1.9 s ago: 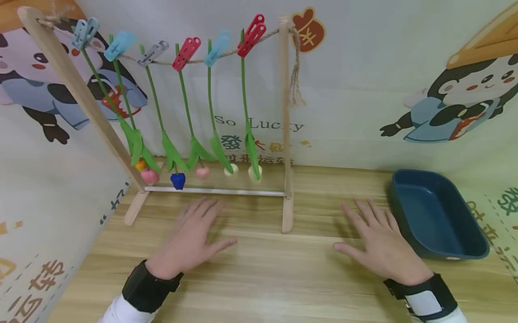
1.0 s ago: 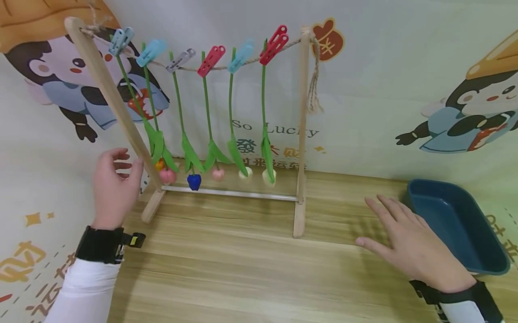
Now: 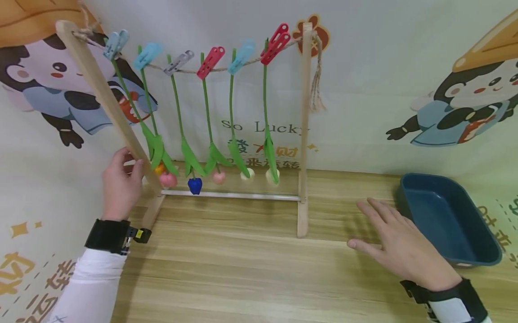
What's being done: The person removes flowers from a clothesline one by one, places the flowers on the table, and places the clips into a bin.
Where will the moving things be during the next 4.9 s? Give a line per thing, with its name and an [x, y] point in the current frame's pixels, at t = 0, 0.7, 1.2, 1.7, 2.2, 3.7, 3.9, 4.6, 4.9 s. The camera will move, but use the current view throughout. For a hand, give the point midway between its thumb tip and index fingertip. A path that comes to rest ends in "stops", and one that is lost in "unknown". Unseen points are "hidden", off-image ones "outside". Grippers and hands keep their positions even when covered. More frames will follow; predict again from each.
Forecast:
wooden clothesline rack: [231, 195] [263, 201] [284, 205] [298, 206] stops
yellow tulip: [145, 128] [183, 135] [211, 135] [231, 138] [233, 136] [237, 145] [238, 148] [231, 161] [223, 175]
pink tulip: [157, 137] [200, 145] [230, 146] [252, 148] [251, 157] stops
blue tulip: [184, 141] [224, 146] [253, 148] [273, 150] stops
pale peach tulip: [212, 144] [254, 151] [284, 153] [304, 156] stops
white tulip: [233, 139] [278, 146] [312, 147] [338, 149] [337, 162] stops
pale blue clothespin: [116, 44] [171, 49] [209, 51] [237, 52] [241, 52] [242, 57] [241, 59] [253, 52] [264, 57]
turquoise clothespin: [147, 56] [204, 60] [245, 63] [276, 64] [265, 69] stops
gray clothespin: [179, 63] [233, 68] [273, 70] [300, 73] [304, 72] stops
pinkish red clothespin: [210, 62] [269, 66] [312, 69] [344, 71] [350, 69] stops
turquoise clothespin: [241, 57] [303, 60] [349, 65] [380, 66] [384, 68] stops
left hand: [142, 153] [175, 159] [198, 162] [214, 163] [212, 159] [230, 114] [230, 116] [225, 134] [218, 149]
right hand: [341, 217] [342, 220] [342, 223] [339, 228] [326, 221] [242, 52] [243, 55] [255, 48] [264, 61]

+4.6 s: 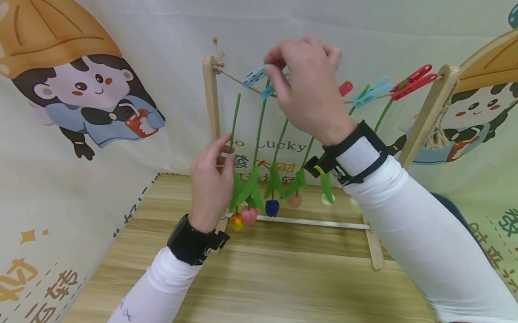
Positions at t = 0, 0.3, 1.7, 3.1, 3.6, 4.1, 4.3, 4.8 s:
yellow tulip: [234, 172] [226, 185] [223, 249] [233, 269] [233, 267] [239, 270] stops
pale blue clothespin: [256, 75] [266, 80] [415, 198] [422, 238] stops
left hand: [229, 147] [221, 161] [250, 241] [265, 261] [265, 260] [259, 230] [250, 208] [243, 157]
right hand: [259, 73] [266, 84] [408, 200] [416, 241] [419, 232] [414, 195] [407, 174] [334, 109]

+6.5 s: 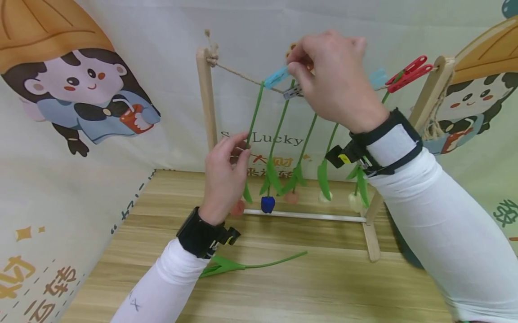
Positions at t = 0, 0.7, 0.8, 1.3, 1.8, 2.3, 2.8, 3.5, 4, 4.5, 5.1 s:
pink tulip: [246, 160] [229, 173] [227, 179] [219, 214] [229, 246] [236, 269] [232, 271] [231, 271] [234, 276] stops
turquoise clothespin: [277, 77] [298, 86] [304, 90] [347, 142] [412, 181] [426, 206] [427, 222] [424, 226] stops
left hand: [245, 144] [231, 163] [230, 166] [236, 199] [255, 232] [263, 253] [263, 258] [262, 257] [259, 244] [253, 202] [257, 149]
right hand: [280, 73] [298, 90] [302, 97] [345, 150] [405, 182] [415, 206] [419, 223] [418, 229] [419, 204] [415, 157] [341, 88]

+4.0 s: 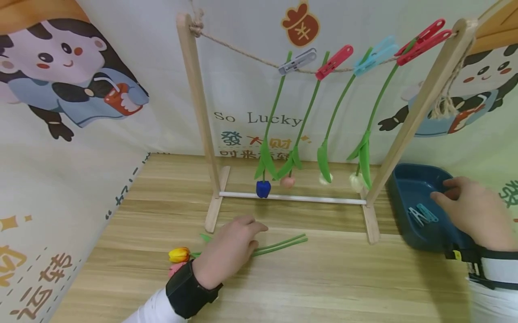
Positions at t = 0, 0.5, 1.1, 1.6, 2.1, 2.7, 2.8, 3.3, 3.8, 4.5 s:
blue tulip: [265, 142] [265, 142] [265, 142] [268, 146] [268, 151] [262, 158] [261, 159] [249, 175] [234, 189] [234, 234]
gray clothespin: [297, 61] [297, 61] [297, 61] [296, 64] [293, 67] [298, 59] [300, 55] [306, 51] [330, 110] [406, 189]
left hand: [256, 230] [249, 188] [252, 133] [265, 122] [267, 124] [262, 132] [261, 133] [252, 149] [245, 172] [260, 218]
right hand: [422, 188] [423, 140] [344, 62] [298, 65] [297, 66] [302, 57] [302, 53] [309, 61] [332, 118] [395, 187]

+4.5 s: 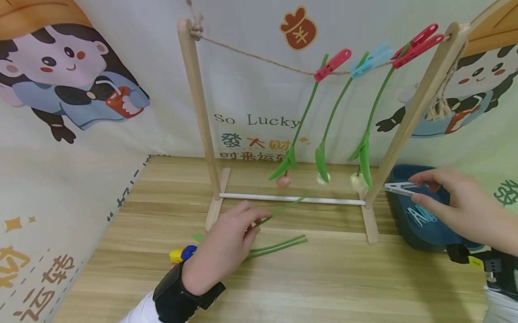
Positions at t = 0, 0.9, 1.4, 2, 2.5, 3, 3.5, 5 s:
blue tulip: [235, 233] [236, 260] [236, 261] [242, 264] [244, 270] stops
pale peach tulip: [291, 148] [291, 148] [291, 148] [291, 148] [291, 148] [291, 148] [291, 148] [279, 161]
gray clothespin: [402, 188] hidden hidden [433, 234] stops
pinkish red clothespin: [333, 65] [333, 65] [333, 65] [333, 65] [333, 65] [333, 65] [330, 67] [352, 42]
left hand: [260, 218] [271, 249] [268, 248] [265, 246] [265, 218] [276, 159] [291, 130] [276, 148]

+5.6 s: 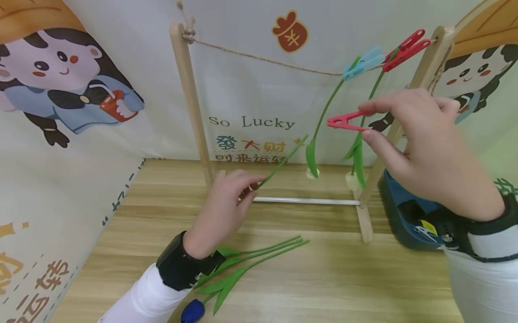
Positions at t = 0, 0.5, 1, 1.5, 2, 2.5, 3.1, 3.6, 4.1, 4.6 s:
pale peach tulip: [251, 190] [239, 235] [249, 257] [248, 260] [246, 260] [255, 263] stops
pinkish red clothespin: [348, 121] [398, 176] [413, 189] [403, 193] [406, 214] stops
turquoise clothespin: [363, 65] [363, 65] [363, 65] [363, 65] [363, 65] [363, 65] [363, 65] [363, 65] [372, 60] [374, 61]
left hand: [256, 184] [258, 223] [264, 248] [263, 254] [261, 252] [261, 237] [276, 171] [295, 131] [312, 118] [320, 115]
right hand: [349, 128] [389, 178] [397, 189] [388, 193] [390, 201] [402, 185] [417, 109] [369, 62] [360, 65] [363, 64]

